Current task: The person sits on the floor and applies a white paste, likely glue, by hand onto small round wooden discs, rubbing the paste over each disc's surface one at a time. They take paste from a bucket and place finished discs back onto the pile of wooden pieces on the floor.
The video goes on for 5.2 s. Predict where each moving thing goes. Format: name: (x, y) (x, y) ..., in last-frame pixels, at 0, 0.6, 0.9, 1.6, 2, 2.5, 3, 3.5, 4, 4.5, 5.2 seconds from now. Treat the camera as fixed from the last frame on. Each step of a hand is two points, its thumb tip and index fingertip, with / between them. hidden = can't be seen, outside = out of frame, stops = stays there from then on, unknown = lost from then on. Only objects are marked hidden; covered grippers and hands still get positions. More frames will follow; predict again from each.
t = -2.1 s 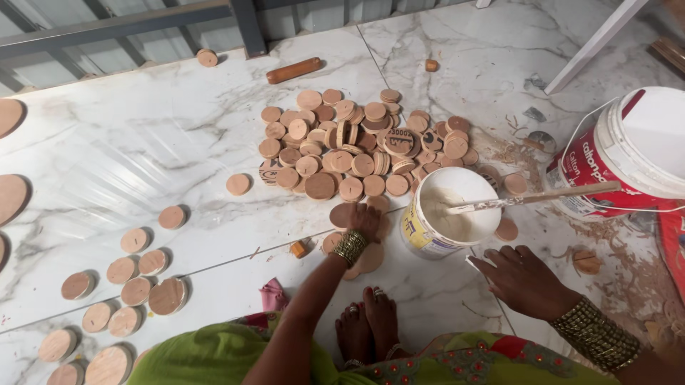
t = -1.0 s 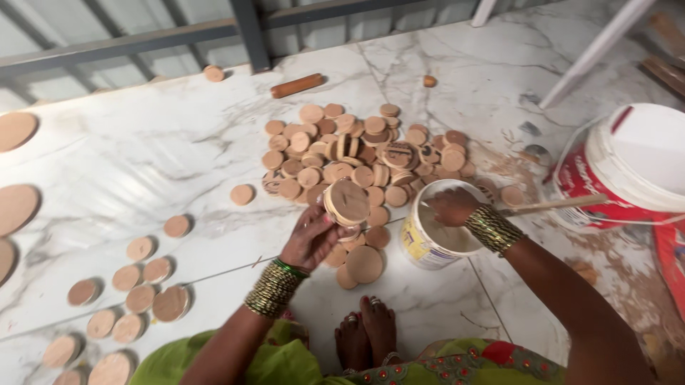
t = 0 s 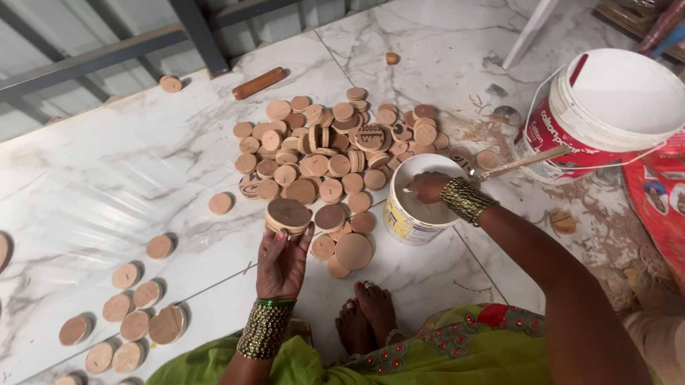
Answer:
thick round wooden disc: (288, 216) (305, 201) (314, 205) (314, 226) (304, 211) (299, 211) (301, 211) (292, 213) (284, 217) stops
left hand: (281, 234)/(282, 207) (303, 216)/(300, 192) (311, 219)/(310, 195) (313, 227)/(315, 218) (311, 220)/(296, 206) (305, 219)/(292, 206) (308, 218)/(294, 206) (297, 218)/(282, 209) (293, 219)/(275, 209) (291, 221)/(269, 208) (290, 226)/(270, 211)
right hand: (417, 198)/(403, 191) (406, 193)/(405, 191) (411, 196)/(408, 192) (438, 151)/(427, 148) (369, 166)/(355, 161) (335, 201)/(322, 196) (332, 196)/(320, 188) (326, 215)/(307, 195) (316, 232)/(289, 216) (311, 230)/(282, 214) (316, 222)/(299, 205)

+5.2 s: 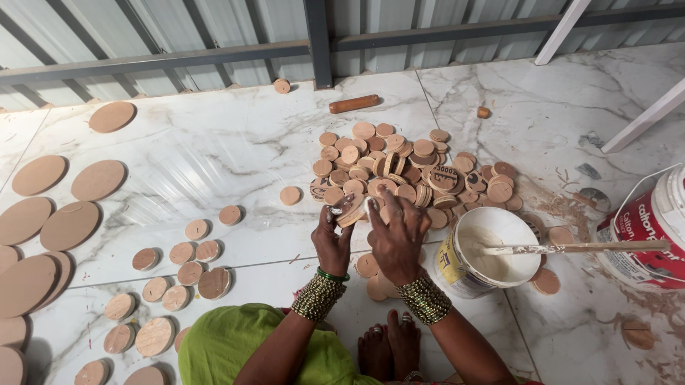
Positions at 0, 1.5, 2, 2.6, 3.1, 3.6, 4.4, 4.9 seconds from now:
thick round wooden disc: (352, 211) (346, 207) (347, 207) (345, 208) (345, 208) (351, 211) (346, 215) (339, 214)
right hand: (381, 221)/(371, 201) (373, 226)/(349, 211) (369, 233)/(342, 218) (371, 232)/(344, 216) (372, 229)/(351, 208) (383, 216)/(367, 181) (376, 231)/(355, 202) (394, 229)/(352, 208)

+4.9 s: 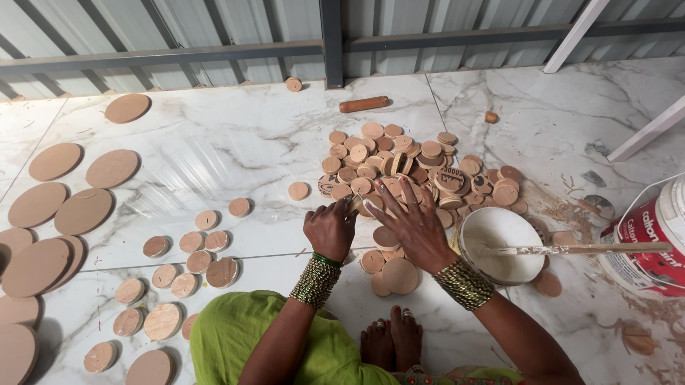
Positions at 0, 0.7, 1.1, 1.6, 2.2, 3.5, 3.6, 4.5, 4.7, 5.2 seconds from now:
thick round wooden disc: (354, 205) (363, 204) (359, 201) (350, 190) (354, 196) (352, 205) (352, 204) (373, 210) (360, 201) (337, 197)
left hand: (355, 211)/(348, 200) (365, 211)/(353, 197) (363, 207)/(350, 193) (348, 200)/(337, 188) (356, 204)/(345, 187) (356, 212)/(338, 187) (353, 214)/(325, 178) (372, 223)/(360, 203) (362, 212)/(357, 203) (337, 209)/(331, 209)
right hand: (408, 221)/(369, 199) (404, 205)/(366, 192) (399, 211)/(368, 190) (417, 206)/(387, 223) (385, 226)/(374, 191) (376, 230)/(375, 194) (365, 239)/(368, 202) (384, 219)/(398, 183) (390, 215)/(401, 174) (448, 200)/(443, 175)

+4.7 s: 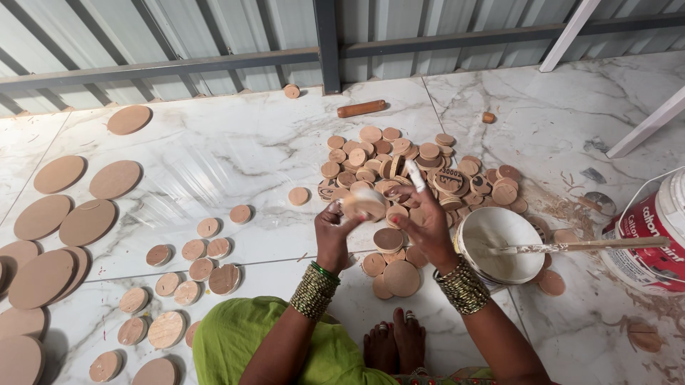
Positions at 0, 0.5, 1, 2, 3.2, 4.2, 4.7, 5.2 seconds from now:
thick round wooden disc: (363, 204) (340, 202) (356, 211) (361, 210) (352, 213) (349, 210) stops
left hand: (365, 216)/(360, 207) (341, 213)/(334, 214) (354, 219)/(354, 210) (359, 220)/(359, 208) (356, 222)/(346, 205) (350, 220)/(338, 209) stops
right hand: (393, 217)/(403, 177) (450, 201)/(444, 176) (465, 254)/(464, 245) (478, 237)/(468, 235) (396, 216)/(384, 194) (385, 223)/(372, 201) (382, 236)/(366, 210) (371, 234)/(357, 207)

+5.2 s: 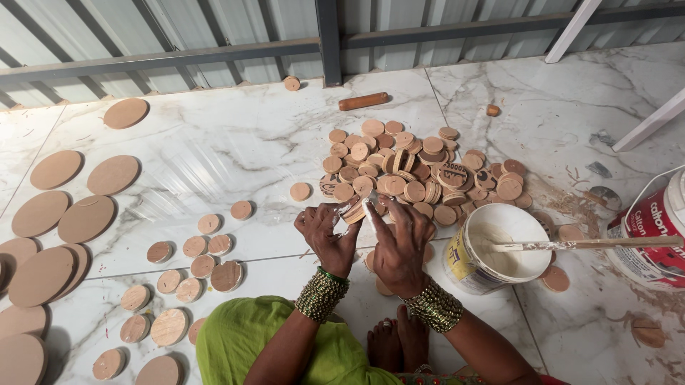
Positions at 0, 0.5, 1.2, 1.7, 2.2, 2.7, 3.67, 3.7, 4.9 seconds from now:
thick round wooden disc: (358, 210) (361, 207) (364, 207) (368, 208) (366, 209) (372, 214) (364, 214) (364, 214) (355, 210)
left hand: (361, 218)/(349, 202) (361, 219)/(347, 205) (360, 218)/(346, 202) (359, 218)/(354, 202) (358, 217)/(352, 204) (368, 223)/(356, 214) (361, 229)/(344, 215) (361, 230)/(344, 215) (354, 223)/(338, 213)
right hand: (386, 232)/(371, 203) (399, 224)/(380, 194) (502, 217)/(486, 209) (475, 242)/(469, 240) (475, 240)/(471, 240) (507, 212)/(496, 203) (403, 216)/(389, 198) (403, 216)/(388, 197) (389, 231)/(381, 198)

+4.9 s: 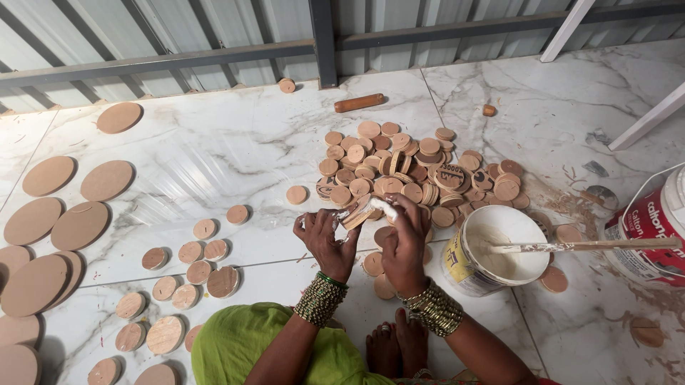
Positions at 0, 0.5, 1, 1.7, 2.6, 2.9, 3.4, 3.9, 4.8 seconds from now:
thick round wooden disc: (359, 213) (358, 212) (358, 211) (362, 213) (357, 216) (357, 217) (356, 214) (363, 229) (366, 228)
left hand: (358, 226)/(341, 216) (360, 223)/(340, 216) (354, 228)/(338, 213) (360, 226)/(340, 214) (355, 230)/(342, 218) (358, 231)/(342, 219) (353, 224)/(335, 211) (363, 233)/(351, 224) (367, 234)/(352, 226)
right hand: (395, 234)/(386, 200) (395, 233)/(381, 201) (383, 233)/(355, 221) (397, 230)/(384, 196) (379, 237)/(359, 214) (380, 239)/(366, 218) (437, 210)/(419, 191) (485, 253)/(470, 244) (494, 236)/(480, 228)

